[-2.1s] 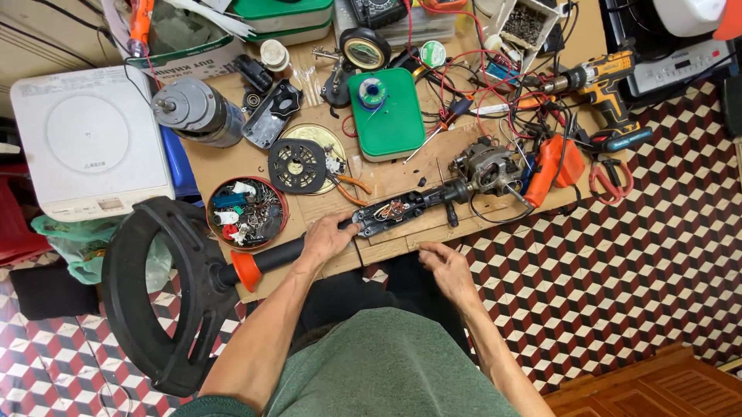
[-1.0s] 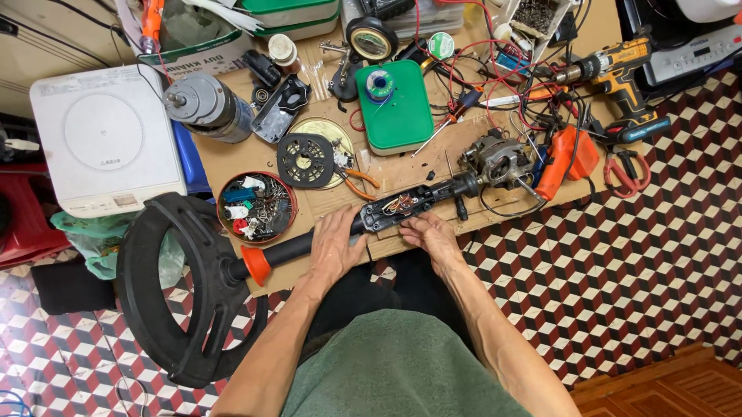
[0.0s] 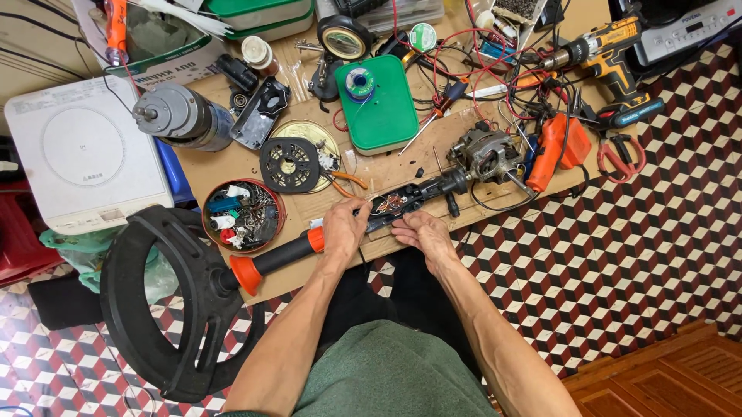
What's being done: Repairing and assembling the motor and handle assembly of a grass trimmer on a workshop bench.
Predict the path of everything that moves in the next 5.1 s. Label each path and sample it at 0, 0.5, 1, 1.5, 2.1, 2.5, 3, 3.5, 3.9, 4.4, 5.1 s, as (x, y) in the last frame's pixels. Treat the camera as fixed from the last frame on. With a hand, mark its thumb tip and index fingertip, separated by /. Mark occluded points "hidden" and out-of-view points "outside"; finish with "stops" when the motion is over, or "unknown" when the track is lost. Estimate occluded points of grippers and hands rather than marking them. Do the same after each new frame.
black and orange grass trimmer: (364, 215) (363, 217) (364, 223) (367, 221) (366, 220) (365, 215) (367, 212) (368, 215) (368, 213) (379, 210) (361, 212)
left hand: (368, 204)/(365, 205) (369, 214)/(368, 207) (371, 217)/(370, 211) (371, 214)/(368, 210) (370, 212)/(368, 206) (370, 211)/(366, 209) (375, 216)/(373, 191) (373, 193)/(371, 188) (380, 188)/(376, 199) (378, 200)/(368, 196) (246, 137)/(241, 145)
right hand: (407, 214)/(403, 219) (405, 216)/(402, 221) (407, 215)/(404, 224) (410, 211)/(406, 220) (411, 211)/(406, 219) (410, 207)/(405, 215) (410, 214)/(404, 216) (412, 209)/(405, 213) (414, 208)/(407, 213) (411, 208)/(405, 214) (386, 233)/(392, 213)

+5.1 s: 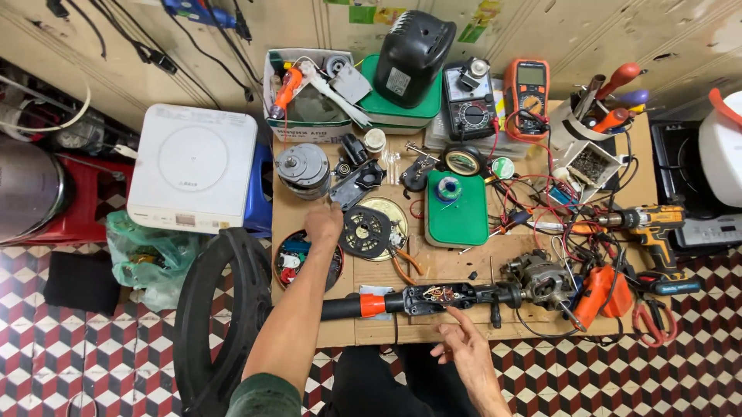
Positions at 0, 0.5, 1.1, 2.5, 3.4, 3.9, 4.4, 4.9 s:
black handle cover with orange label: (355, 185) (365, 194) (355, 220) (486, 323) (363, 306) (390, 289) (413, 282) (410, 261)
left hand: (337, 202)/(328, 207) (350, 211)/(340, 198) (334, 236)/(319, 221) (434, 332)/(437, 307) (338, 308)/(354, 311) (366, 292)/(379, 300) (391, 282)/(400, 291) (401, 286)/(392, 266)
right hand: (446, 327)/(450, 309) (458, 340)/(455, 332) (468, 314)/(457, 299) (511, 323)/(503, 312) (425, 352)/(429, 338) (424, 339)/(427, 316) (434, 331)/(439, 316) (475, 348)/(478, 337)

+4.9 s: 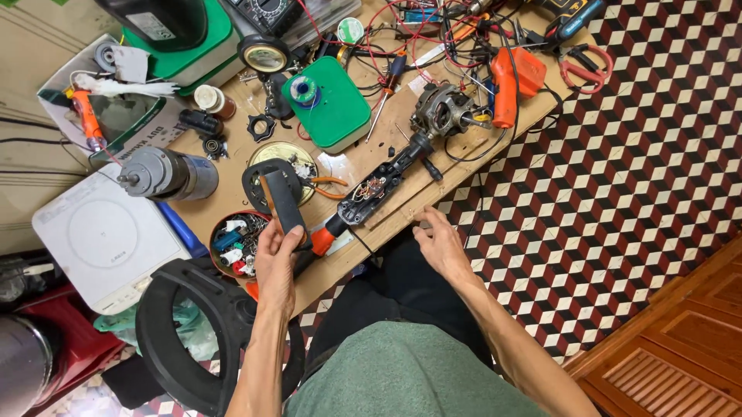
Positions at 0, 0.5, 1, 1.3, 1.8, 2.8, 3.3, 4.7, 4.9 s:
black handle cover with orange label: (284, 205) (334, 223) (341, 221) (339, 222) (336, 225) (333, 228) (359, 219) (392, 213) (381, 213)
left hand: (297, 231)/(286, 218) (339, 251)/(305, 222) (343, 249)/(310, 220) (344, 252)/(308, 220) (344, 254)/(307, 225) (343, 257)/(309, 230) (358, 248)/(333, 217) (383, 241)/(366, 209) (378, 239)/(355, 209)
right hand: (417, 228)/(417, 217) (403, 233)/(398, 231) (403, 241)/(398, 238) (398, 245)/(394, 244) (392, 249)/(389, 247) (376, 249)/(380, 218) (386, 252)/(388, 229) (406, 202)/(406, 203) (391, 200)/(399, 185)

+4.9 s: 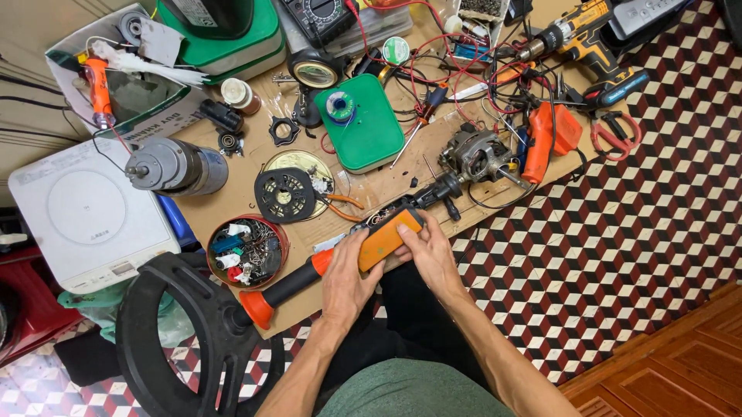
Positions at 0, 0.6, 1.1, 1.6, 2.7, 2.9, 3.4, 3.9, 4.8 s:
black and orange grass trimmer: (363, 233) (363, 233) (363, 233) (361, 240) (360, 243) (362, 243) (369, 241) (367, 275) (382, 305)
black handle cover with orange label: (388, 237) (394, 222) (392, 223) (388, 226) (383, 230) (386, 230) (386, 216) hidden hidden
left hand: (380, 264)/(364, 229) (379, 255)/(371, 217) (377, 255)/(369, 214) (360, 269)/(333, 228) (364, 250)/(347, 233) (382, 264)/(357, 218) (374, 262)/(372, 216) (382, 289)/(382, 249) (337, 291)/(343, 286)
right hand: (403, 227)/(410, 211) (407, 224)/(424, 198) (403, 226)/(428, 205) (400, 219)/(401, 212) (401, 212)/(404, 209) (402, 213)/(406, 211) (411, 206)/(415, 223) (405, 240)/(394, 236) (420, 266)/(414, 263)

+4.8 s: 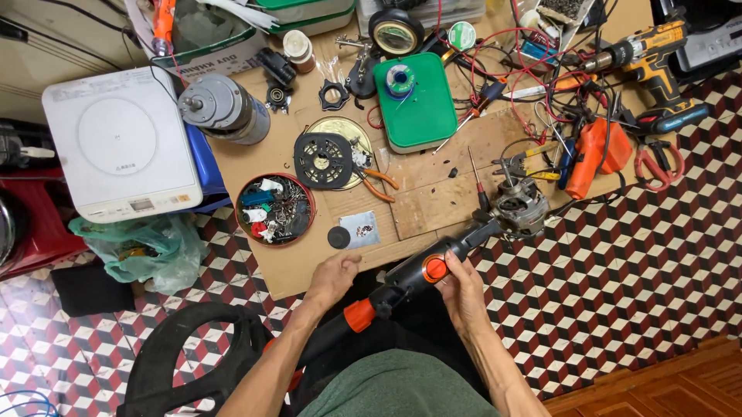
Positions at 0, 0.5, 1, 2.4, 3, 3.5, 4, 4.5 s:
black and orange grass trimmer: (397, 287) (400, 284) (408, 252) (378, 220) (373, 211) (376, 214) stops
left hand: (356, 264)/(362, 261) (399, 228)/(396, 213) (376, 226)/(376, 226) (355, 211)/(347, 218) (344, 220)/(348, 222) (355, 221)/(364, 228) (369, 224)/(376, 236) (378, 242)/(366, 199)
right hand: (450, 254)/(443, 250) (456, 257)/(450, 256) (462, 221)/(454, 217) (434, 196)/(429, 192) (424, 181)/(433, 184) (427, 187)/(432, 184) (379, 245)/(379, 232) (396, 235)/(398, 230)

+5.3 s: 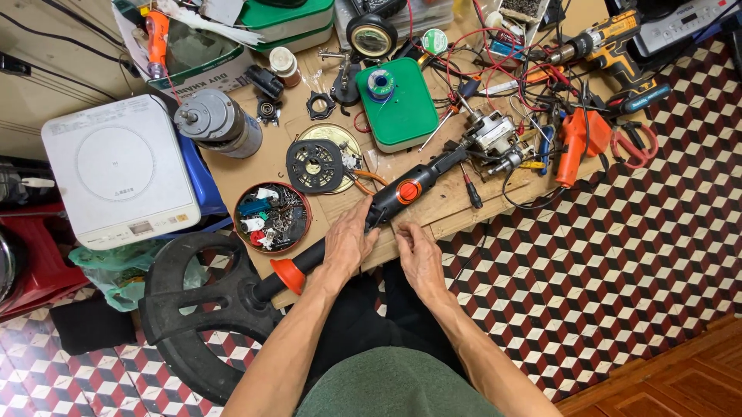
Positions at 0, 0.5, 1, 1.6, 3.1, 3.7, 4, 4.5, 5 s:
thin screwdriver with black and red handle: (467, 181) (467, 181) (470, 199) (474, 226) (388, 230) (392, 225) (389, 233) (390, 227) (396, 235)
left hand: (377, 232)/(367, 194) (394, 226)/(380, 189) (401, 223)/(386, 188) (396, 226)/(382, 190) (390, 233)/(380, 192) stops
right hand: (399, 236)/(403, 226) (469, 225)/(474, 221) (472, 220)/(475, 220) (485, 244)/(487, 229) (386, 246)/(390, 236) (393, 229)/(404, 240) (388, 242)/(395, 240) (392, 235)/(403, 242) (390, 244)/(406, 255)

